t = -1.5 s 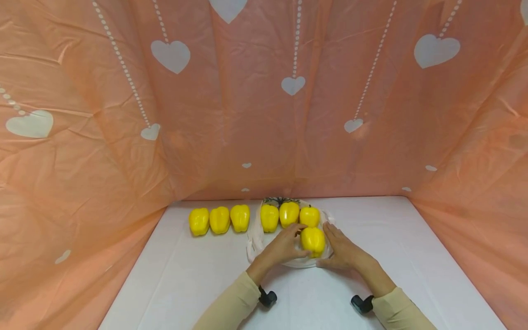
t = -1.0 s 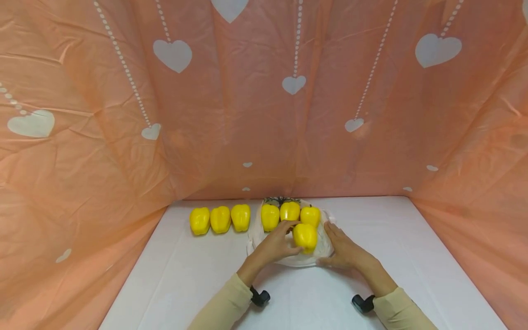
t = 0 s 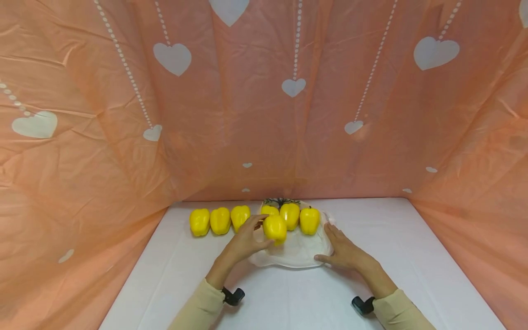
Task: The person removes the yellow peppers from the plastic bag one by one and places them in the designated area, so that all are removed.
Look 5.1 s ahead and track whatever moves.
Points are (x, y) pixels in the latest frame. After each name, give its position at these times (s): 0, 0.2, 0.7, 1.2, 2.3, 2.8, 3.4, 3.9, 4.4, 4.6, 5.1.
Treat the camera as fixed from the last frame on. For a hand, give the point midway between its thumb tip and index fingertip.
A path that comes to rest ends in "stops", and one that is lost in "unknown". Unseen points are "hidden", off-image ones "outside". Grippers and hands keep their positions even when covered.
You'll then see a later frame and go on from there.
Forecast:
yellow bell pepper: (275, 229) (269, 228) (253, 227) (240, 231) (236, 241) stops
left hand: (268, 229) (262, 228) (246, 228) (234, 231) (230, 241) (231, 240) (232, 238) (250, 232) (271, 231) (277, 228) (291, 221)

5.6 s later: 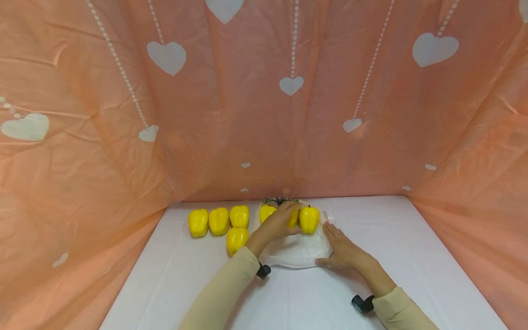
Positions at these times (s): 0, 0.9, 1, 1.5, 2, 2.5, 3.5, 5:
yellow bell pepper: (309, 220) (309, 219) (309, 220) (309, 220) (309, 222) (308, 221) (286, 218) (231, 224)
left hand: (300, 218) (303, 218) (303, 218) (304, 220) (303, 221) (301, 220) (276, 220) (223, 225)

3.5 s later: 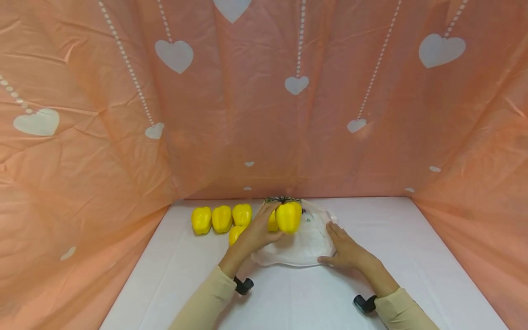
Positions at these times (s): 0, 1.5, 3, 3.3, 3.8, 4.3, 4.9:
yellow bell pepper: (289, 217) (235, 222) (216, 241) stops
left hand: (279, 219) (226, 223) (208, 241) (209, 241) (209, 241) (209, 240) (222, 230)

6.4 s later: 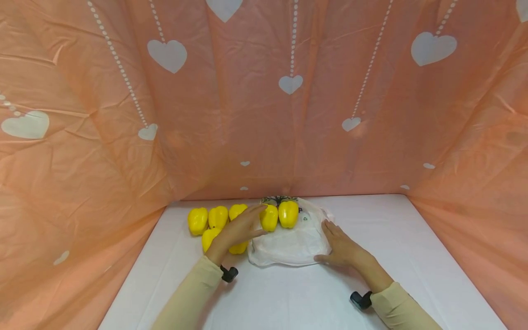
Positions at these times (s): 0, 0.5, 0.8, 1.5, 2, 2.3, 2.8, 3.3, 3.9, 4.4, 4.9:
yellow bell pepper: (288, 214) (288, 214) (288, 214) (289, 214) (289, 214) (289, 215) (290, 217) (293, 217) (287, 219) (276, 220) (261, 219)
left hand: (265, 220) (277, 216) (281, 215) (283, 213) (283, 213) (285, 213) (288, 216) (288, 217) (283, 219) (271, 220) (255, 220)

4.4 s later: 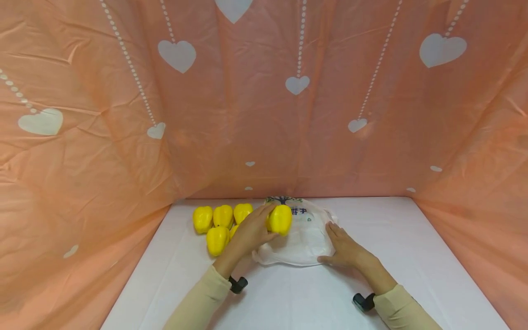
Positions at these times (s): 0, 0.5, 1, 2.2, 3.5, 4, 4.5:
yellow bell pepper: (280, 220) (266, 219) (246, 219) (205, 223) (194, 239) (194, 241) (195, 245)
left hand: (276, 219) (260, 219) (240, 220) (197, 225) (188, 239) (189, 242) (187, 246)

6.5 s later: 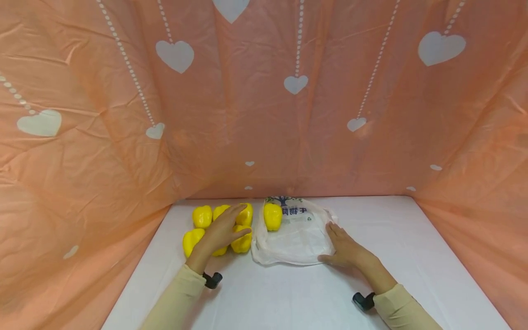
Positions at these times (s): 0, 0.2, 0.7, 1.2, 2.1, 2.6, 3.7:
left hand: (245, 219) (251, 218) (264, 215) (270, 215) (270, 214) (271, 214) (263, 212)

